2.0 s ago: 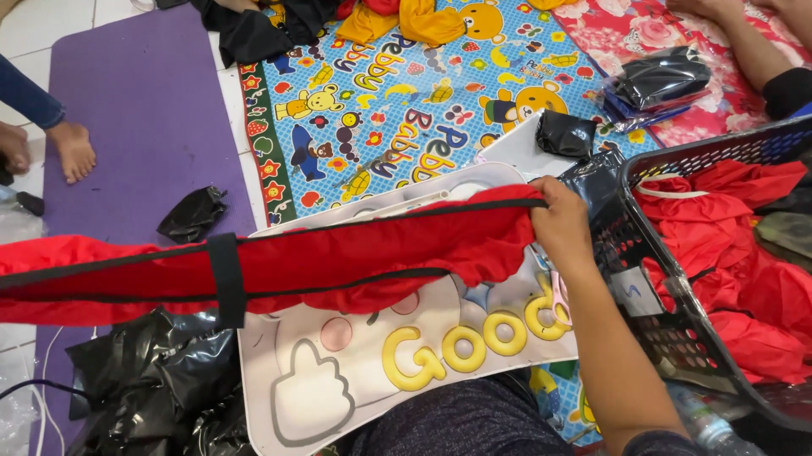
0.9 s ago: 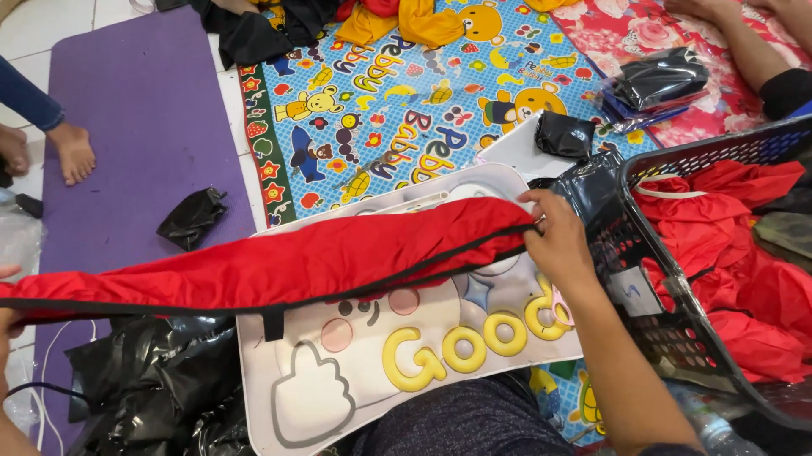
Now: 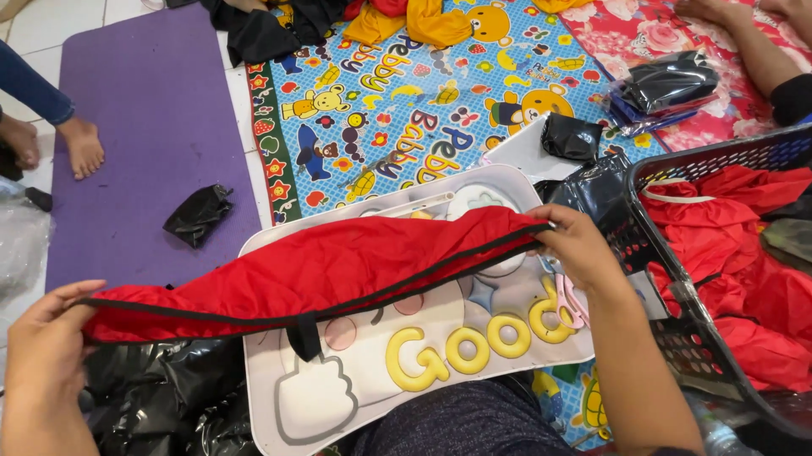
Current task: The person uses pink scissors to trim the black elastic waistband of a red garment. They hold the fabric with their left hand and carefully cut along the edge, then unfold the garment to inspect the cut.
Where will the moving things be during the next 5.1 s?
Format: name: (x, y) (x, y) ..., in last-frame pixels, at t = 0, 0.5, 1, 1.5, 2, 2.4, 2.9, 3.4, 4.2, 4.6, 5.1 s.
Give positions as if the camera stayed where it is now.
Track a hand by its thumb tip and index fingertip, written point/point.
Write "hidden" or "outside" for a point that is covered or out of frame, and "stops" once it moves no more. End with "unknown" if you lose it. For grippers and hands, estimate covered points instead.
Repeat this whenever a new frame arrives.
red garment with black elastic trim: (317, 272) (331, 276) (366, 255) (361, 254) (358, 247) (358, 246) (355, 253) (356, 260) (352, 265) (353, 265) (364, 269)
left hand: (89, 306)/(95, 283) (158, 403)/(142, 367) (314, 347)/(302, 312) (301, 287)/(301, 280) (295, 264)/(289, 258) (312, 283)/(286, 268) (297, 297)/(283, 292) (285, 309)/(272, 302) (452, 323)/(453, 293) (453, 316)/(456, 310) (459, 339)/(465, 319)
right hand: (533, 233)/(523, 220) (535, 287)/(523, 263) (520, 278)/(521, 260) (531, 273)/(525, 262) (529, 282)/(524, 272) (527, 294)/(525, 276) (520, 303)/(518, 284) (519, 316)/(512, 304) (483, 326)/(487, 306) (486, 331)/(493, 316) (504, 248)/(506, 245)

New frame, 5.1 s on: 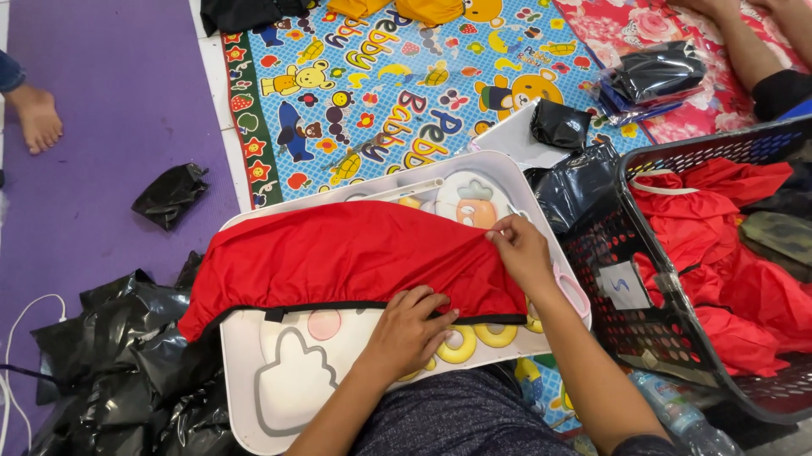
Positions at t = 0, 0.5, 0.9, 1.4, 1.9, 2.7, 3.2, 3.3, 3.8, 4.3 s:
red garment with black elastic trim: (349, 260) (342, 259) (355, 252) (366, 256) (364, 242) (369, 234) (393, 251) (393, 251) (340, 243) (449, 252)
left hand: (447, 331)/(454, 311) (456, 350)/(469, 314) (387, 280)/(390, 266) (348, 237)/(345, 216) (395, 289)/(399, 256) (383, 232)/(382, 237) (366, 218)/(368, 237) (374, 221)/(373, 239) (432, 261)/(438, 250) (358, 239)/(349, 234)
right hand: (493, 238)/(495, 235) (462, 281)/(460, 248) (460, 294)/(450, 259) (406, 328)/(391, 290) (418, 309)/(405, 280) (483, 246)/(477, 249) (522, 230)/(515, 243) (519, 233)/(509, 243) (483, 253)/(483, 245) (585, 242)/(592, 249)

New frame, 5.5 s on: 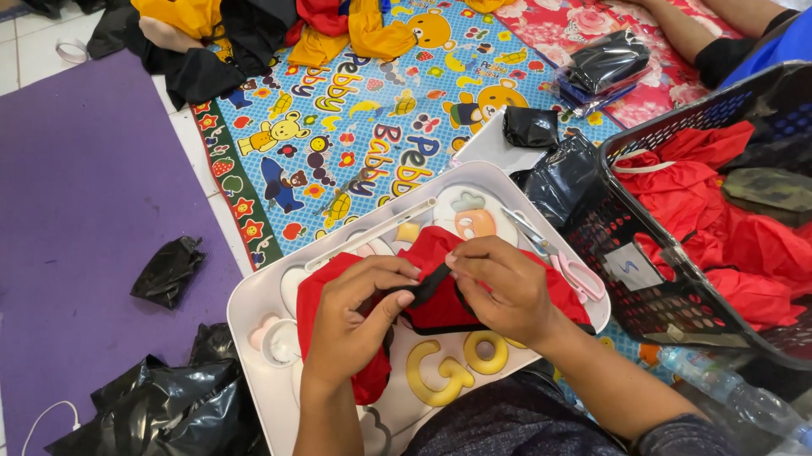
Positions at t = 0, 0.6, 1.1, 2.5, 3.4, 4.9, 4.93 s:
red garment with black elastic trim: (431, 294) (443, 294) (444, 291) (420, 291) (408, 280) stops
pink-handled scissors: (558, 260) (558, 260) (558, 260) (541, 262) (417, 322) hidden hidden
left hand: (408, 302)/(414, 293) (436, 311)/(429, 289) (393, 295)/(376, 273) (364, 266)/(357, 232) (364, 250)/(341, 229) (380, 249)/(357, 231) (379, 248)/(357, 231)
right hand: (459, 275)/(452, 266) (456, 286)/(450, 272) (576, 227)/(574, 231) (581, 289)/(592, 278) (510, 310)/(521, 263) (498, 296)/(496, 272) (499, 297)/(498, 270)

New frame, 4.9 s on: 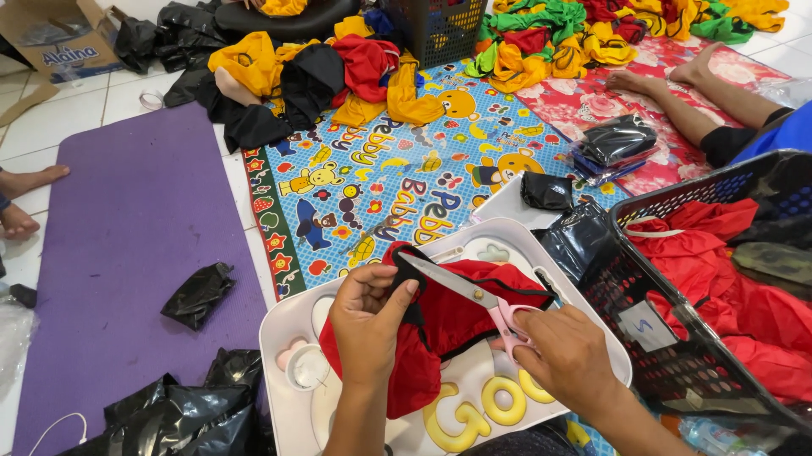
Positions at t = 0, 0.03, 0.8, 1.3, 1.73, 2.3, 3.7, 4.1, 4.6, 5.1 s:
red garment with black elastic trim: (431, 319) (431, 319) (431, 322) (432, 319) (435, 321) (437, 323) (450, 315) (458, 310) (461, 331) (457, 329)
pink-handled scissors: (492, 304) (492, 301) (482, 301) (484, 298) (485, 308) (478, 307) (497, 303) (507, 284) (495, 249) (507, 301)
left hand: (413, 288)/(395, 271) (413, 287)/(395, 270) (415, 289)/(397, 273) (414, 288)/(396, 273) (399, 284)/(385, 266) (409, 291)/(393, 274) (408, 288)/(389, 263) (431, 301)/(414, 269) (434, 299)/(444, 289) (417, 289)/(421, 280)
right hand: (516, 342)/(515, 319) (517, 343)/(517, 317) (498, 345)/(509, 319) (509, 338)/(510, 317) (498, 358)/(508, 324) (482, 350)/(502, 325) (507, 350)/(515, 330) (508, 340)/(511, 320) (480, 297)/(493, 275) (516, 345)/(531, 316)

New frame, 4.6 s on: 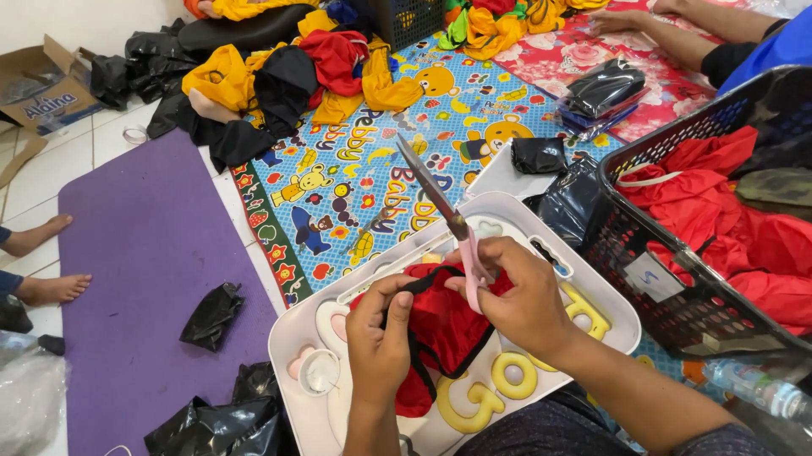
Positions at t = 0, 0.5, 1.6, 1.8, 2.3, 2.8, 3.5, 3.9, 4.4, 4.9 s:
pink-handled scissors: (462, 234) (488, 282) (502, 291) (503, 289) (516, 281) (506, 286) (528, 274) (512, 289) stops
left hand: (407, 295)/(417, 282) (391, 287)/(396, 276) (396, 303)/(394, 284) (395, 300)/(394, 284) (392, 298)/(391, 281) (394, 301)/(396, 285) (401, 305)/(400, 290) (406, 305)/(405, 292) (405, 307)/(401, 291) (405, 304)/(400, 286)
right hand: (453, 285)/(461, 262) (503, 326)/(512, 295) (545, 327)/(544, 296) (550, 323)/(546, 295) (557, 316)/(555, 290) (554, 322)/(544, 284) (571, 312)/(569, 280) (563, 325)/(551, 285) (564, 314)/(553, 285) (562, 324)/(553, 289)

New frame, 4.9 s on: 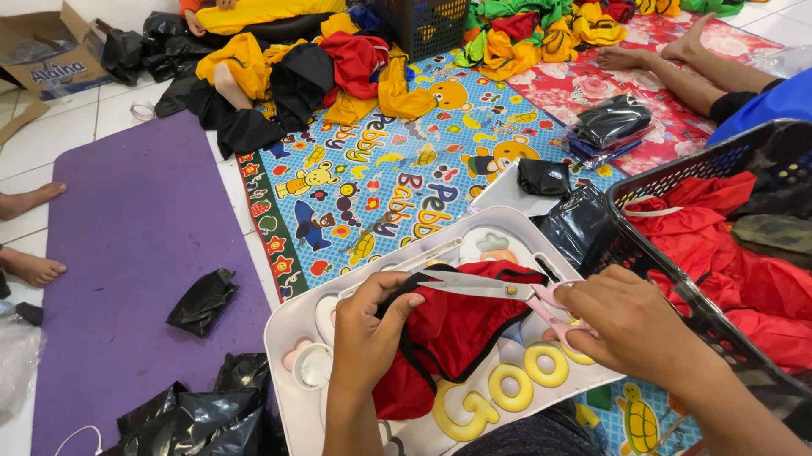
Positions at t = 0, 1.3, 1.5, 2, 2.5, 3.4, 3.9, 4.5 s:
red garment with black elastic trim: (444, 327) (439, 320) (439, 318) (439, 317) (437, 311) (432, 317) stops
pink-handled scissors: (520, 293) (505, 297) (496, 301) (484, 304) (500, 296) (490, 297) (511, 286) (478, 299)
left hand: (418, 298)/(414, 280) (402, 290)/(401, 265) (401, 287)/(396, 262) (398, 284)/(391, 260) (396, 283)/(389, 260) (400, 289)/(394, 260) (396, 285)/(389, 259) (397, 289)/(392, 265)
right hand: (565, 332)/(559, 298) (541, 337)/(546, 303) (523, 345)/(531, 313) (515, 349)/(517, 324) (519, 341)/(525, 317) (527, 338)/(529, 304) (537, 336)/(540, 308) (503, 344)/(507, 313)

